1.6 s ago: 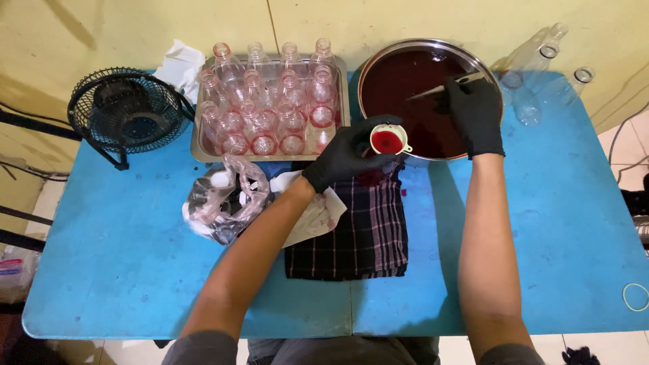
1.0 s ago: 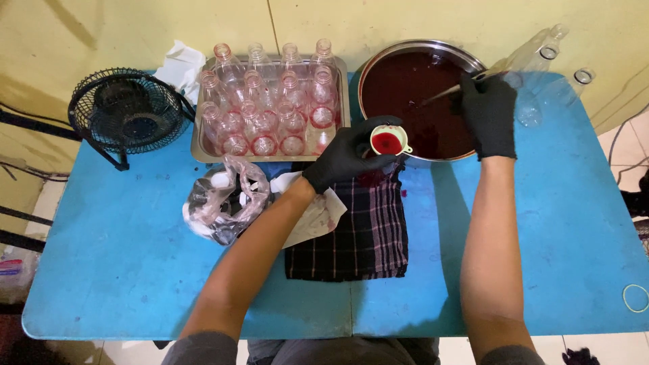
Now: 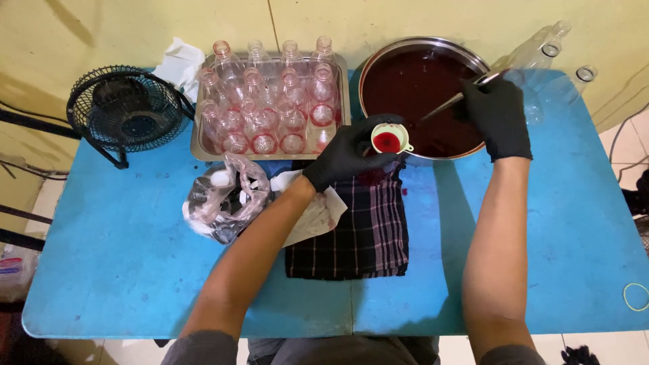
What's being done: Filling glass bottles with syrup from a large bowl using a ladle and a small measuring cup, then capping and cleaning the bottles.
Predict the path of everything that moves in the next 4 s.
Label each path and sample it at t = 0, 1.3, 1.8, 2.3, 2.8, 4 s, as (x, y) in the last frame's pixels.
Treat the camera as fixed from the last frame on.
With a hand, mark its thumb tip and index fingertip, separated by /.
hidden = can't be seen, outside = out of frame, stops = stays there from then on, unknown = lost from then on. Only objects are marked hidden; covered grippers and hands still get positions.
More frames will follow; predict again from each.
long-handled steel ladle: (453, 99) (457, 100) (437, 97) (457, 84) (463, 99) (446, 90)
right hand: (458, 81)/(459, 109) (471, 86)/(467, 106) (446, 88)/(442, 109) (468, 72)/(475, 103) (477, 83)/(494, 108) (461, 78)/(458, 93)

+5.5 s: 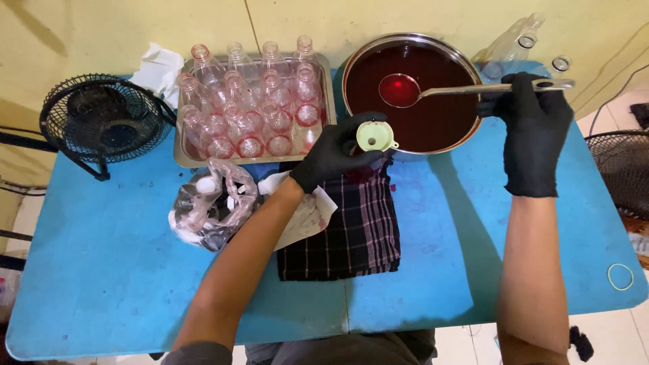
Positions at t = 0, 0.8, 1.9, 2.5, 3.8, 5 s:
long-handled steel ladle: (469, 89) (473, 112) (469, 83) (425, 86) (447, 97) (428, 89)
right hand: (514, 81)/(503, 97) (523, 100)/(510, 109) (505, 66)/(497, 74) (431, 75)/(421, 99) (464, 72)/(459, 101) (439, 83)/(425, 103)

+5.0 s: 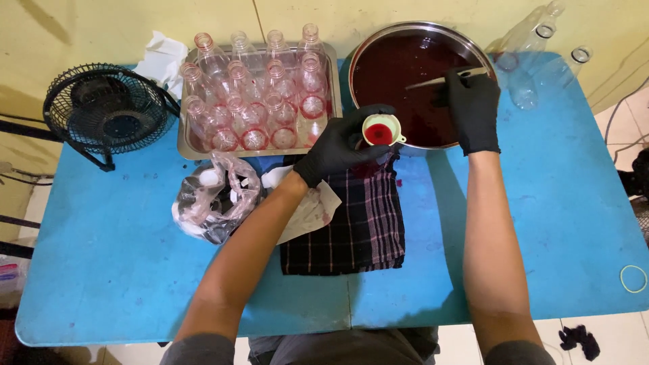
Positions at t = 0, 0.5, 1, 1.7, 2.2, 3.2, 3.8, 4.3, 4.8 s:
long-handled steel ladle: (439, 80) (461, 84) (434, 91) (433, 89) (453, 80) (462, 66) (484, 64) (486, 73) (488, 73)
right hand: (451, 75)/(436, 95) (475, 64)/(482, 103) (436, 76)/(442, 108) (439, 76)/(442, 102) (462, 71)/(463, 95) (496, 51)/(485, 65) (526, 47)/(512, 54) (534, 48)/(518, 62) (540, 47)/(521, 68)

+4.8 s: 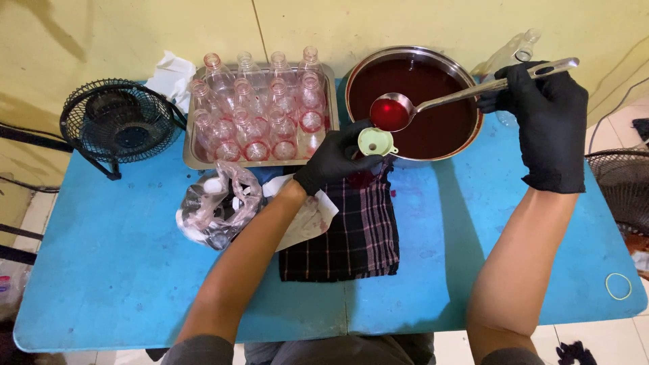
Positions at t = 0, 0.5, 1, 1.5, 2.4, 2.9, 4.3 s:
long-handled steel ladle: (471, 91) (475, 92) (469, 102) (482, 82) (431, 101) (443, 99) (452, 97)
right hand: (513, 70)/(498, 87) (510, 68)/(499, 99) (507, 92)/(493, 98) (516, 68)/(502, 80) (441, 92)/(442, 114) (459, 90)/(457, 107) (466, 87)/(461, 112)

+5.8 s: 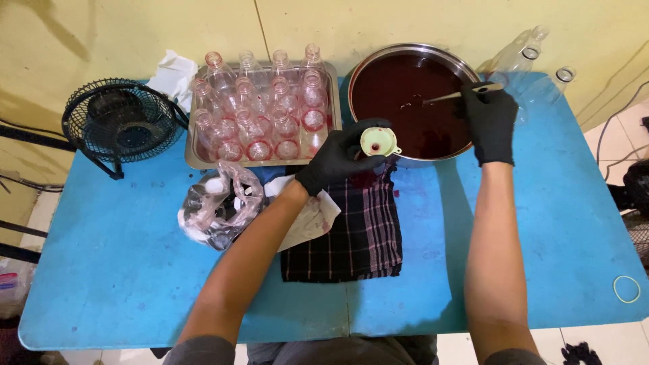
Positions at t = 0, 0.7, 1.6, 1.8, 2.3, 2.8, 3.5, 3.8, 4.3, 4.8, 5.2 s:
long-handled steel ladle: (454, 95) (462, 101) (451, 93) (456, 88) (474, 85) (472, 89) (478, 91) (478, 98) (482, 93) (446, 89) (440, 94)
right hand: (463, 82)/(461, 112) (480, 89)/(499, 115) (484, 79)/(472, 90) (492, 76)/(477, 79) (517, 67)/(503, 75) (514, 66)/(499, 78) (517, 67)/(506, 83) (518, 88)/(498, 88) (533, 83)/(516, 88) (471, 76)/(471, 104) (450, 85)/(450, 109)

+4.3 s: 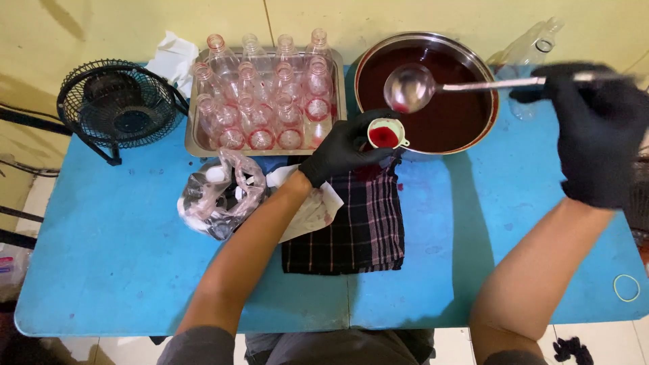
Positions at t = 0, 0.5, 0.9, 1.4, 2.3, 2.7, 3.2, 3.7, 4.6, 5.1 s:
long-handled steel ladle: (497, 84) (455, 80) (449, 85) (451, 100) (467, 96) (441, 91) (458, 89) (458, 103) (467, 86) (456, 82)
right hand: (552, 74)/(534, 79) (483, 67)/(480, 96) (460, 75)/(459, 101) (454, 87)/(458, 104) (483, 83)/(500, 105) (448, 79)/(445, 111) (470, 75)/(467, 92) (469, 91)/(459, 109) (489, 72)/(482, 94) (482, 69)/(472, 90)

